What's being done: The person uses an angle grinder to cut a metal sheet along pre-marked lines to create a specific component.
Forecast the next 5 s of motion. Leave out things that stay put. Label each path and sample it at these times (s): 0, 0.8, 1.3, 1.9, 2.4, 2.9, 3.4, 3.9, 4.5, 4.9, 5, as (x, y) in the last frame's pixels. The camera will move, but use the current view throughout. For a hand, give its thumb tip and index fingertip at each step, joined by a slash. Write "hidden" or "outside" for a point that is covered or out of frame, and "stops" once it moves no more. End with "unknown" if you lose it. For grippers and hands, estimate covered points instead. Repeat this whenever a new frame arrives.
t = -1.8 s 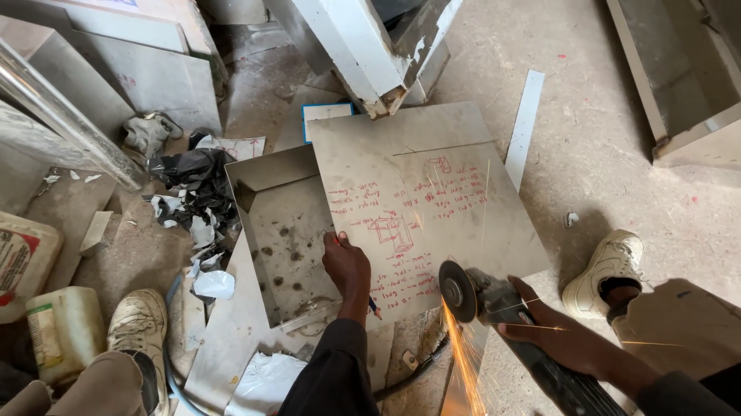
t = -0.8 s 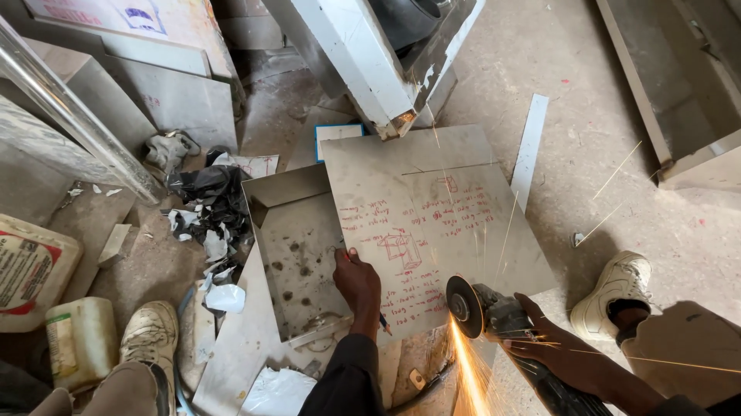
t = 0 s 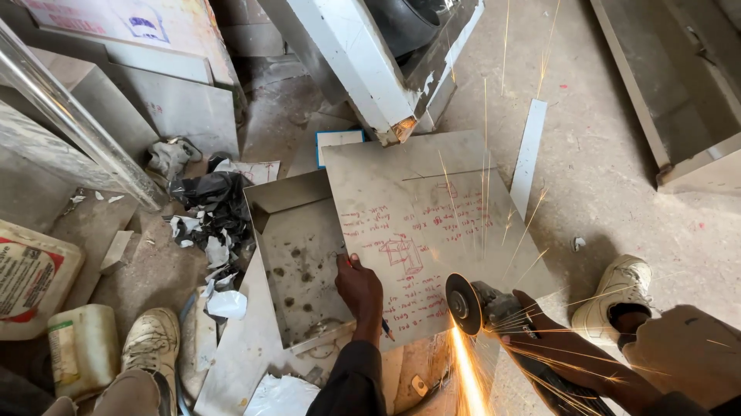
right hand: (505, 344)/(512, 295) (502, 330)/(506, 281) (489, 318)/(506, 272) (501, 332)/(509, 284) (501, 335)/(509, 289) (494, 310)/(503, 265) (475, 309)/(494, 259) (473, 299)/(489, 253) (472, 285)/(493, 242) (493, 315)/(505, 270) (494, 318)/(503, 275)

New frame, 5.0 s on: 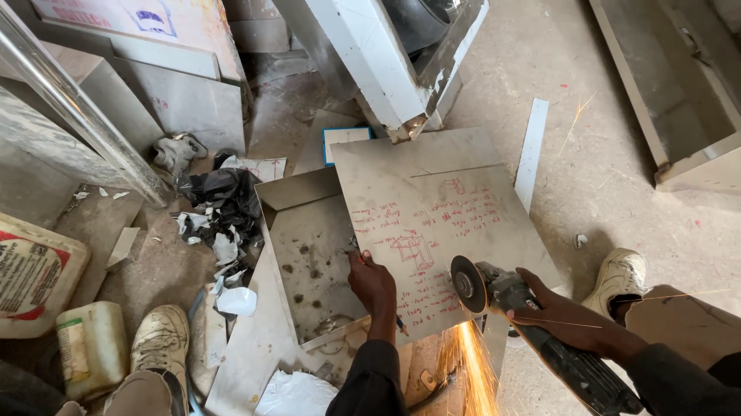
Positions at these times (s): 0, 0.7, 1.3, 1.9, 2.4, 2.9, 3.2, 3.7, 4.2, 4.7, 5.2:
left hand: (361, 252)/(370, 262) (360, 253)/(370, 262) (361, 253)/(370, 260) (362, 253)/(371, 260) (362, 253)/(371, 260) (356, 275)/(360, 285) (355, 283)/(356, 263) (355, 272)/(357, 264) (355, 270)/(365, 277) stops
right hand: (508, 310)/(514, 269) (504, 304)/(515, 260) (504, 297)/(509, 252) (496, 284)/(503, 244) (498, 287)/(503, 249) (509, 295)/(517, 251) (518, 312)/(521, 271) (508, 327)/(512, 287) (504, 326)/(506, 289) (502, 326)/(494, 291) (496, 310)/(501, 273)

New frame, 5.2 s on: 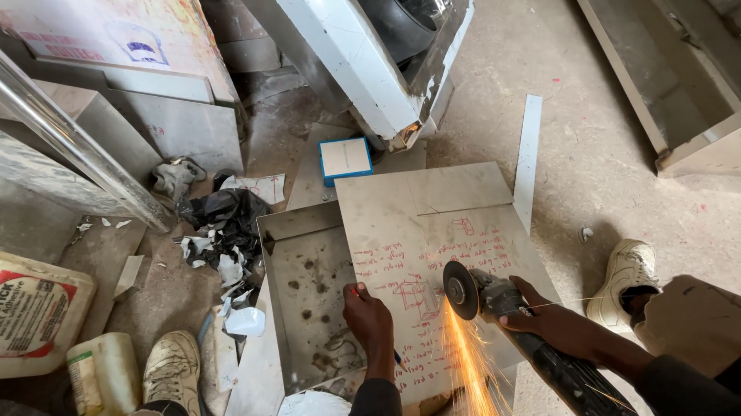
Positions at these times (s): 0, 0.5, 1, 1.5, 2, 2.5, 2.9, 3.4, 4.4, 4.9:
right hand: (502, 317)/(505, 278) (499, 313)/(508, 272) (510, 341)/(513, 295) (490, 321)/(505, 271) (499, 312)/(504, 268) (489, 294)/(496, 251) (484, 286)/(491, 243) (495, 312)/(503, 266) (481, 284)/(483, 245) (473, 269)/(478, 231)

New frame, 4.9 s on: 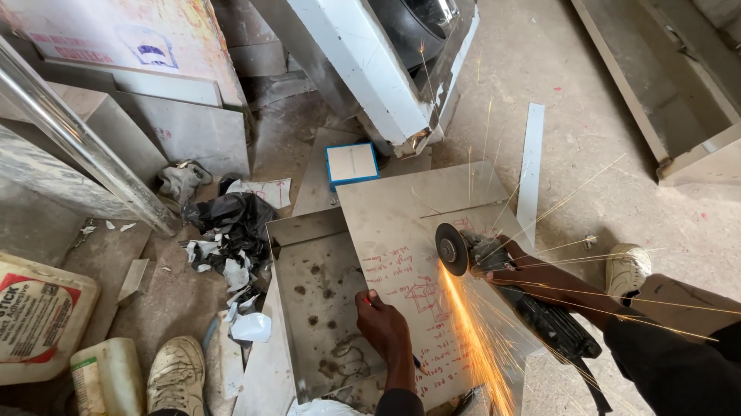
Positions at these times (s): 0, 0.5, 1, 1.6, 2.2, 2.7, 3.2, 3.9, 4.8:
right hand: (486, 274)/(489, 236) (487, 276)/(491, 236) (492, 293)/(487, 257) (492, 293)/(493, 251) (498, 282)/(492, 238) (479, 265)/(485, 227) (484, 277)/(484, 239) (484, 271)/(491, 231) (473, 255)/(481, 218)

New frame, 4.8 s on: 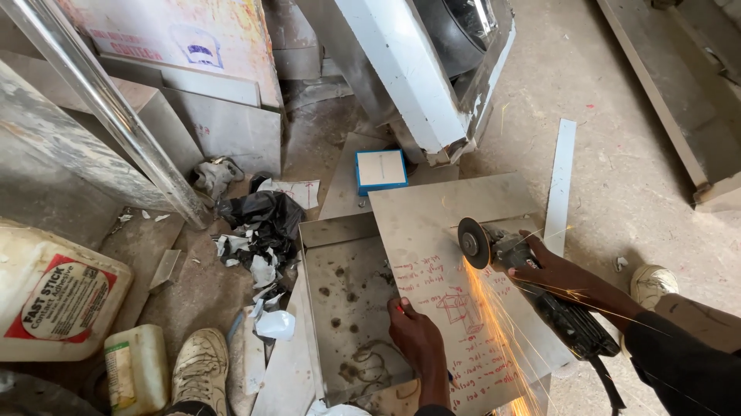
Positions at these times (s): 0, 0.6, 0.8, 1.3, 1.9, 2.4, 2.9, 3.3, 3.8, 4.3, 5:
left hand: (400, 302)/(412, 305) (400, 302)/(410, 304) (400, 302)/(410, 303) (399, 302)/(411, 305) (400, 301)/(412, 304) (400, 302)/(412, 306) (402, 303)/(411, 304) (402, 303)/(411, 302) (403, 303)/(414, 306) (402, 303)/(411, 304) (342, 314)/(352, 319)
right hand: (509, 269)/(516, 231) (502, 259)/(512, 220) (499, 258)/(506, 222) (494, 248)/(504, 215) (514, 281)/(523, 241) (512, 274)/(522, 236) (505, 266)/(505, 236) (505, 262)/(506, 230) (501, 267)/(512, 233) (500, 263)/(506, 228) (649, 303)/(637, 256)

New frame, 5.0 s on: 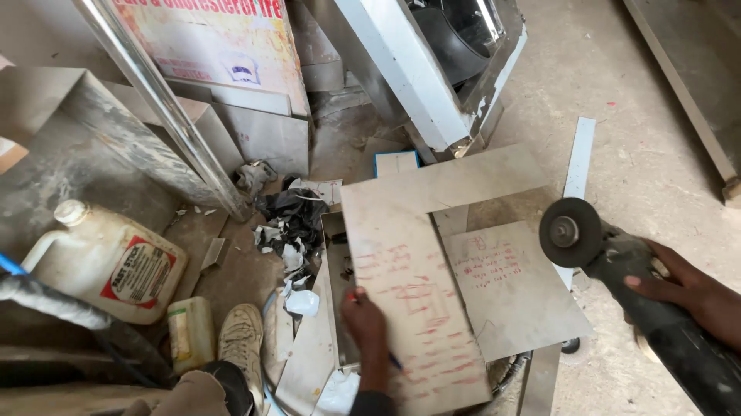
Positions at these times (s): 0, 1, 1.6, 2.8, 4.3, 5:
left hand: (355, 292)/(364, 298) (230, 195)/(236, 173) (552, 363)/(543, 363) (345, 253)/(346, 270) (342, 269)/(319, 278) (341, 270)/(319, 279)
right hand: (614, 273)/(610, 236) (629, 257)/(624, 239) outside (740, 282)/(682, 262) (505, 276)/(506, 228) (523, 320)/(520, 268)

